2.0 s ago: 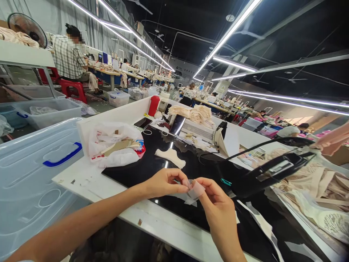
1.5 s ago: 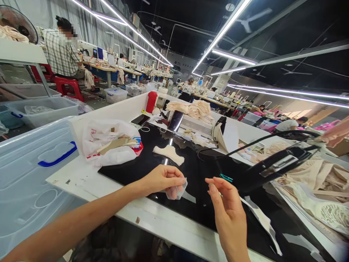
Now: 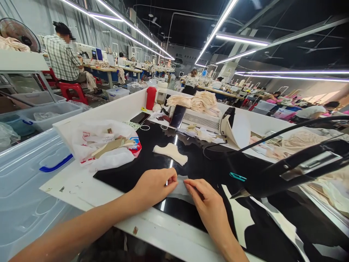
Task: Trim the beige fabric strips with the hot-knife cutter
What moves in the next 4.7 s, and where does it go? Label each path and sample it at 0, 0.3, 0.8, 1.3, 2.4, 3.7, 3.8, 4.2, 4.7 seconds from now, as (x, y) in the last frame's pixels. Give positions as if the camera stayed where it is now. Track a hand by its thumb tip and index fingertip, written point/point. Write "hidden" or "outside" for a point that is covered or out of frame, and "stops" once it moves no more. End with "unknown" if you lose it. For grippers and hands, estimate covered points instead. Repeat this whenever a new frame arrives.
sheer beige fabric piece: (180, 188) (178, 189) (177, 190) (177, 191) (182, 193) (189, 204) stops
black hot-knife cutter: (294, 171) (294, 171) (294, 171) (294, 171) (294, 171) (294, 171) (295, 170) (270, 160) (246, 160)
left hand: (175, 183)/(173, 184) (171, 186)/(170, 187) (170, 187)/(170, 190) (176, 184)/(173, 187) (178, 192)/(179, 195) (185, 203)/(179, 207) (184, 204)/(180, 207) stops

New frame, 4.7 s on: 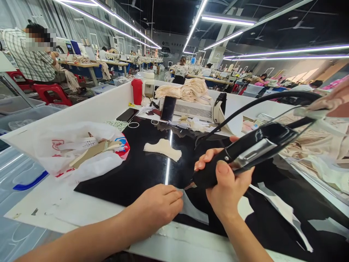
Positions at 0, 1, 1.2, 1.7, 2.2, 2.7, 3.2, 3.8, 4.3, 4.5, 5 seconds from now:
sheer beige fabric piece: (187, 205) (187, 205) (187, 205) (187, 205) (187, 205) (187, 205) (187, 205) (187, 205) (187, 205) (204, 211) (176, 195)
black hot-knife cutter: (244, 154) (240, 152) (238, 151) (232, 150) (316, 184) (317, 182) (314, 180) (302, 178) (310, 185) (338, 189) (254, 166)
left hand: (179, 204)/(179, 208) (179, 205)/(180, 207) (179, 205)/(179, 207) (179, 206)/(180, 206) (184, 209)/(184, 201) (199, 233)/(200, 216) (200, 232)/(203, 212) (199, 231)/(202, 213) (198, 229)/(202, 212) (196, 228)/(205, 213) (158, 199)/(162, 189)
right hand: (217, 159)/(231, 142) (211, 157)/(226, 139) (211, 155)/(226, 139) (205, 156)/(220, 141) (269, 183)/(288, 159) (264, 183)/(289, 162) (266, 180)/(283, 166) (258, 178)/(273, 170) (264, 183)/(281, 165) (278, 186)/(291, 164) (217, 170)/(224, 156)

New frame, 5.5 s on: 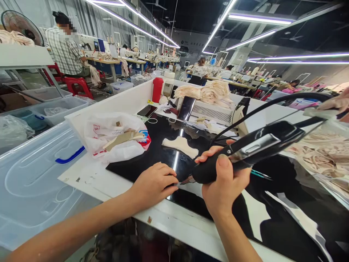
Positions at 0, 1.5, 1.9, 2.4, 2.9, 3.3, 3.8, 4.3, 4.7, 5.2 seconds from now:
sheer beige fabric piece: (191, 187) (191, 187) (191, 187) (191, 187) (191, 187) (191, 187) (195, 187) (196, 195) (193, 193) (193, 193)
black hot-knife cutter: (246, 150) (237, 148) (237, 148) (242, 148) (238, 148) (241, 148) (248, 147) (283, 155) (274, 159) (259, 154)
left hand: (177, 187)/(178, 185) (174, 190)/(177, 185) (175, 183)/(176, 181) (173, 181)/(177, 175) (173, 181)/(177, 174) (169, 171)/(175, 171) (171, 178)/(181, 182) (179, 192)/(187, 192) (182, 204)/(198, 187) (180, 208)/(197, 184)
right hand: (217, 152)/(229, 144) (209, 150)/(221, 143) (210, 150)/(222, 143) (214, 149)/(225, 144) (210, 148)/(222, 142) (213, 149)/(225, 143) (216, 149)/(230, 139) (246, 154)/(258, 144) (241, 156)/(251, 147) (231, 152)/(242, 144)

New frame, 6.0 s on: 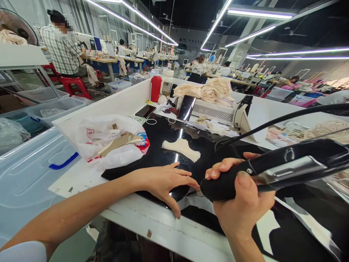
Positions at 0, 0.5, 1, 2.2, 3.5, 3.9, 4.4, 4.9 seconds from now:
sheer beige fabric piece: (196, 200) (196, 200) (190, 189) (186, 185) (186, 185) (191, 182) (195, 191) (194, 190)
black hot-knife cutter: (273, 171) (272, 177) (311, 173) (274, 159) (268, 173) (290, 174) (297, 175) (280, 173)
left hand: (181, 219)/(202, 192) (181, 217)/(205, 188) (178, 184)/(177, 186) (184, 209)/(197, 185) (183, 209)/(195, 186) (182, 181)/(185, 183) (187, 199)/(191, 199) (185, 199)/(191, 197)
right hand: (235, 167)/(246, 157) (229, 175)/(239, 160) (272, 170)/(282, 159) (240, 157)/(253, 150) (231, 169)/(244, 159) (252, 171)/(267, 161) (259, 170)/(273, 161) (242, 168)/(258, 159)

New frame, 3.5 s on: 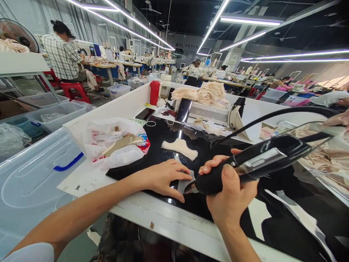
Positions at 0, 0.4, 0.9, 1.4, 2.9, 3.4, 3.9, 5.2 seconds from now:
sheer beige fabric piece: (185, 183) (190, 179) (193, 187) (192, 185) (192, 185) (195, 188) stops
black hot-knife cutter: (252, 164) (270, 163) (274, 164) (262, 163) (266, 172) (291, 166) (280, 165) (288, 166)
left hand: (183, 204)/(194, 182) (181, 178)/(184, 180) (186, 194)/(190, 194) (185, 194)/(190, 192) (183, 203)/(193, 196) (189, 201)/(192, 196) (188, 207)/(199, 196) (187, 206)/(199, 197)
right hand: (222, 162)/(234, 153) (240, 162)/(253, 155) (245, 161)/(258, 154) (232, 161)/(246, 153) (233, 171)/(243, 160) (256, 164)/(269, 156) (254, 161)/(267, 156) (265, 160)/(281, 157)

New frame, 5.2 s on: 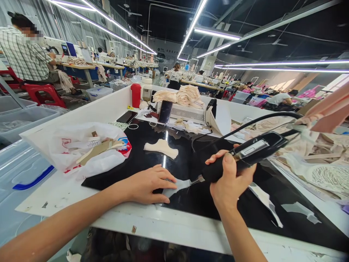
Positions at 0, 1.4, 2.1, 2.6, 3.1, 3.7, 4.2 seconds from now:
sheer beige fabric piece: (174, 186) (168, 171) (162, 147) stops
black hot-knife cutter: (244, 155) (259, 147) stops
sheer beige fabric piece: (228, 198) (228, 198) (228, 198) (228, 198) (228, 198) (239, 196) (240, 196)
left hand: (169, 204)/(180, 194) (167, 176)/(167, 170) (159, 144)/(159, 141) (158, 142)/(157, 143) (184, 175)/(183, 177) (216, 209)/(216, 205) (215, 208)/(216, 203)
right hand: (225, 152)/(237, 149) (174, 170)/(174, 175) (168, 143)/(166, 146) (163, 161)/(160, 159) (233, 205)/(229, 203) (231, 202)/(223, 204) (231, 204)/(223, 205)

